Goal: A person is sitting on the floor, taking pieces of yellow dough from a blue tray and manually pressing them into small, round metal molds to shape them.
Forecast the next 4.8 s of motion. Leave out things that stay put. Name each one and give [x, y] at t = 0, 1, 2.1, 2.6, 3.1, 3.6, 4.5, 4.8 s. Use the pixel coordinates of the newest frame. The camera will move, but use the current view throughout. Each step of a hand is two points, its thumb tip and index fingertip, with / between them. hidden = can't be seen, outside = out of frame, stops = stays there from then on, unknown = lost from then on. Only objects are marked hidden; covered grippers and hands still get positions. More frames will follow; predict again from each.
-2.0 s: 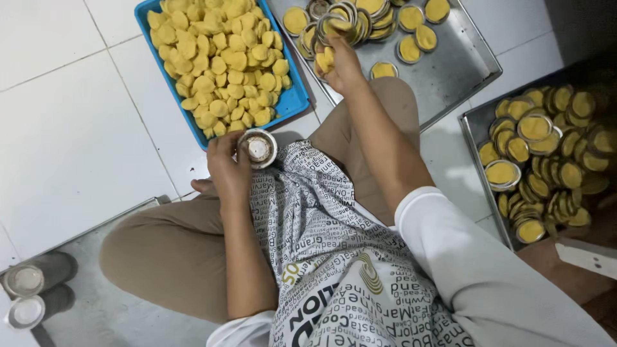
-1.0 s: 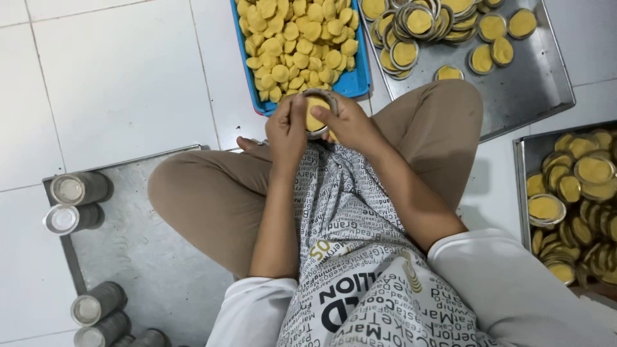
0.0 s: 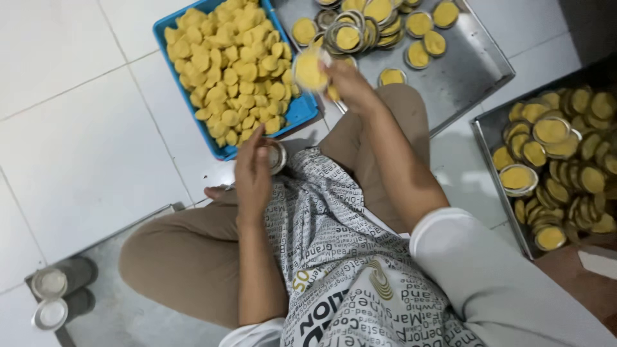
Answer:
round metal mold: [311, 69] [342, 32] [342, 32] hidden hidden hidden hidden hidden
round metal mold: [273, 156] [249, 136] [286, 136] [352, 26] stops
round metal mold: hidden hidden hidden [268, 157] [267, 157] [265, 156] [259, 156] [253, 157]
handful of yellow dough pieces: [334, 93] [260, 140] [286, 136] [354, 28] [354, 28] hidden hidden hidden
left hand: [264, 148]/[262, 124] [237, 144]/[234, 149] [260, 146]/[256, 127] [252, 145]/[254, 134] [252, 146]/[247, 151] [250, 148]/[247, 148] [249, 148]/[245, 155] [240, 150]/[241, 153]
right hand: [320, 62]/[316, 79] [255, 154]/[253, 136] [289, 120]/[291, 124] [322, 57]/[323, 47] [292, 102]/[278, 91] [286, 114]/[278, 92] [301, 103]/[285, 81] [293, 100]/[286, 90]

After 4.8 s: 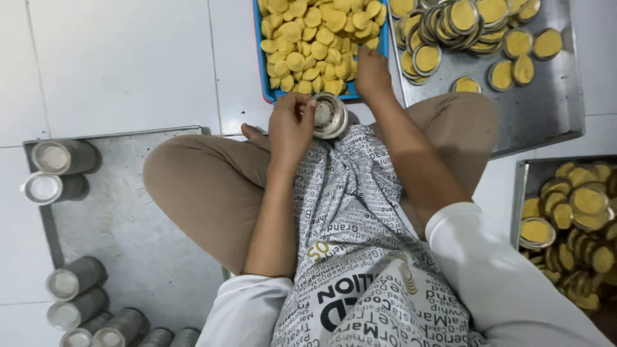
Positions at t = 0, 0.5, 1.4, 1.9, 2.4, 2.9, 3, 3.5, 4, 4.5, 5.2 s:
round metal mold: [326, 114] [316, 89] [325, 95] [333, 101] [445, 12] [479, 12] [479, 12] [479, 12] [479, 12] [479, 12] hidden
round metal mold: hidden [329, 119] [329, 119] [329, 119] [329, 119] [331, 102] [327, 94] [335, 103] [351, 99] [443, 26] [485, 25]
round metal mold: hidden hidden hidden hidden hidden hidden [339, 119] [339, 119] [339, 119] [339, 119] [332, 107]
handful of yellow dough pieces: [370, 43] [381, 66] [339, 124] [357, 124] [434, 53] [402, 60] [382, 76] [350, 131] [357, 131] [433, 69] [381, 92]
left hand: [312, 100]/[310, 104] [301, 91]/[300, 100] [333, 91]/[320, 74] [341, 105]/[326, 70] [322, 106]/[321, 89] [315, 93]/[306, 104] [310, 90]/[302, 100] [330, 88]/[332, 92] [357, 105]/[341, 69] [338, 97]/[336, 80] [314, 95]/[306, 98]
right hand: [366, 70]/[362, 57] [384, 62]/[386, 50] [325, 88]/[320, 87] [356, 74]/[331, 90] [454, 19]/[453, 21] [403, 56]/[412, 47] [376, 73]/[383, 51] [325, 99]/[323, 91] [348, 84]/[339, 87] [452, 24]/[435, 31] [374, 71]/[378, 60]

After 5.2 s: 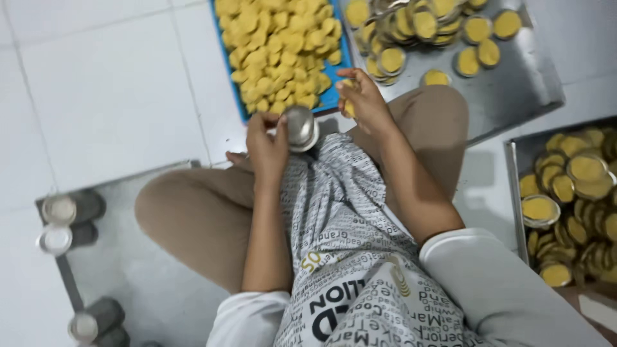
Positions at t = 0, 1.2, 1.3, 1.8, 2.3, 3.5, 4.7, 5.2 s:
round metal mold: [298, 124] [294, 117] [301, 120] [417, 8] [422, 22] stops
round metal mold: hidden hidden hidden [304, 133] [297, 126] [304, 122] [303, 113] [309, 109]
handful of yellow dough pieces: [348, 101] [321, 139] [330, 137] [402, 57] [330, 83] [306, 125] [304, 113] [310, 109]
left hand: [281, 117]/[275, 121] [301, 114]/[281, 90] [305, 117]/[295, 95] [295, 119]/[296, 105] [281, 116]/[276, 122] [293, 111]/[297, 97] [284, 107]/[281, 106] [295, 108]/[288, 103]
right hand: [336, 84]/[339, 73] [311, 92]/[305, 112] [318, 90]/[306, 112] [411, 21]/[407, 28] [333, 83]/[335, 78] [301, 106]/[301, 111] [298, 102]/[301, 108] [310, 98]/[311, 104]

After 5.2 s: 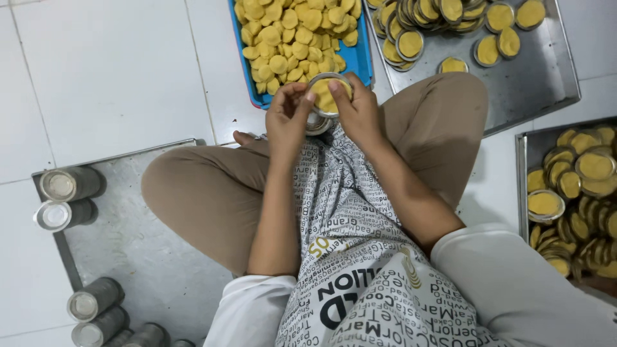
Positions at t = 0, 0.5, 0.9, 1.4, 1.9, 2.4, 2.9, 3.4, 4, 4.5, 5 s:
round metal mold: [329, 94] [331, 93] [332, 83] outside outside hidden hidden hidden hidden hidden hidden
round metal mold: hidden hidden [299, 87] [289, 92] [262, 98] [261, 98] [265, 96] [267, 99] [266, 98] [276, 100] [283, 91]
handful of yellow dough pieces: [329, 94] [330, 94] [331, 84] outside hidden hidden hidden hidden hidden hidden hidden
left hand: [314, 93]/[306, 87] [316, 94]/[309, 84] [311, 93]/[298, 78] [289, 97]/[266, 85] [267, 97]/[262, 90] [266, 93]/[259, 83] [268, 93]/[263, 85] [266, 90]/[263, 83] [258, 85]/[260, 81] [262, 86]/[263, 81] [275, 90]/[273, 81]
right hand: [331, 82]/[331, 88] [338, 94]/[335, 89] [345, 82]/[345, 68] [436, 7]/[440, 1] [394, 37]/[400, 6] [443, 37]/outside [460, 9]/outside [450, 50]/[455, 32] [381, 36]/[378, 22] [336, 41]/[345, 18] [352, 59]/[357, 44]

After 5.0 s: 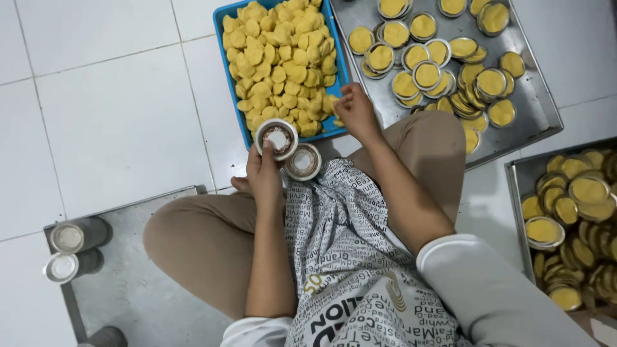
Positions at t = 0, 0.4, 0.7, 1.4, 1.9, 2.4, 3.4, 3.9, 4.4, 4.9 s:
round metal mold: [277, 139] [292, 128] [294, 140] [303, 144] [315, 153] [431, 55] stops
round metal mold: [303, 161] [303, 161] [303, 161] [303, 161] [303, 161] [303, 161] [300, 157] [285, 148] [290, 165] [299, 160]
yellow dough piece: [331, 103] [293, 137] [294, 140] [303, 144] [315, 153] [431, 55] stops
handful of yellow dough pieces: hidden hidden hidden hidden hidden hidden [332, 117] [317, 137] [312, 181] [318, 178]
left hand: [266, 143]/[265, 133] [282, 142]/[277, 125] [290, 144]/[286, 144] [295, 151]/[283, 137] [305, 152]/[300, 132] [291, 151]/[294, 138] [286, 149]/[281, 158] [275, 148]/[275, 158] [274, 146]/[289, 148] [297, 149]/[295, 130]
right hand: [339, 105]/[343, 92] [293, 156]/[293, 130] [286, 145]/[287, 135] [315, 130]/[300, 142] [319, 141]/[318, 138] [405, 65]/[396, 70] [339, 120]/[335, 112] [318, 129]/[309, 122] [291, 153]/[289, 151] [304, 140]/[303, 150]

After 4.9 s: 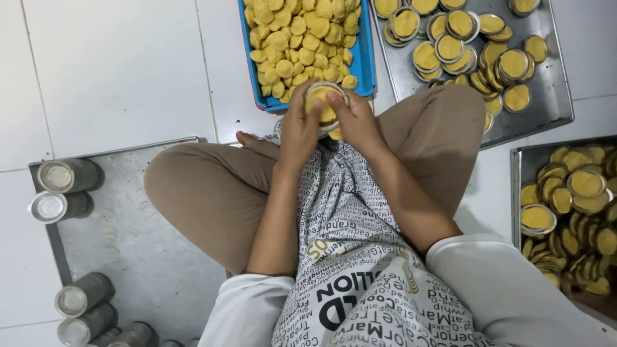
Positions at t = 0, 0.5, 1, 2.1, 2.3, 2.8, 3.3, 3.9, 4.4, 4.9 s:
round metal mold: [325, 104] [359, 92] [462, 27] [466, 22] [466, 22] [466, 22] [466, 22] hidden hidden hidden
round metal mold: [321, 120] [321, 120] [321, 120] [308, 95] [312, 93] [321, 100] [333, 111] [465, 31] stops
round metal mold: hidden hidden hidden [319, 122] [319, 122] [319, 122] [319, 122] [319, 122] [317, 115] [308, 101]
handful of yellow dough pieces: [335, 133] [379, 116] [429, 49] [333, 99] [340, 95] [340, 120] [358, 125] [419, 55] [333, 84] [324, 81]
left hand: [321, 95]/[319, 76] [320, 96]/[324, 75] [304, 107]/[308, 99] [292, 92]/[291, 99] [315, 94]/[300, 91] [313, 95]/[306, 82] [333, 100]/[333, 77] [302, 107]/[307, 101] [301, 104]/[301, 99] [290, 96]/[288, 99]
right hand: [326, 89]/[323, 102] [362, 74]/[358, 86] [435, 39]/[434, 39] [321, 111]/[336, 100] [317, 97]/[333, 93] [335, 91]/[324, 90] [338, 92]/[334, 103] [424, 41]/[426, 37] [337, 86]/[339, 75] [331, 87]/[332, 72]

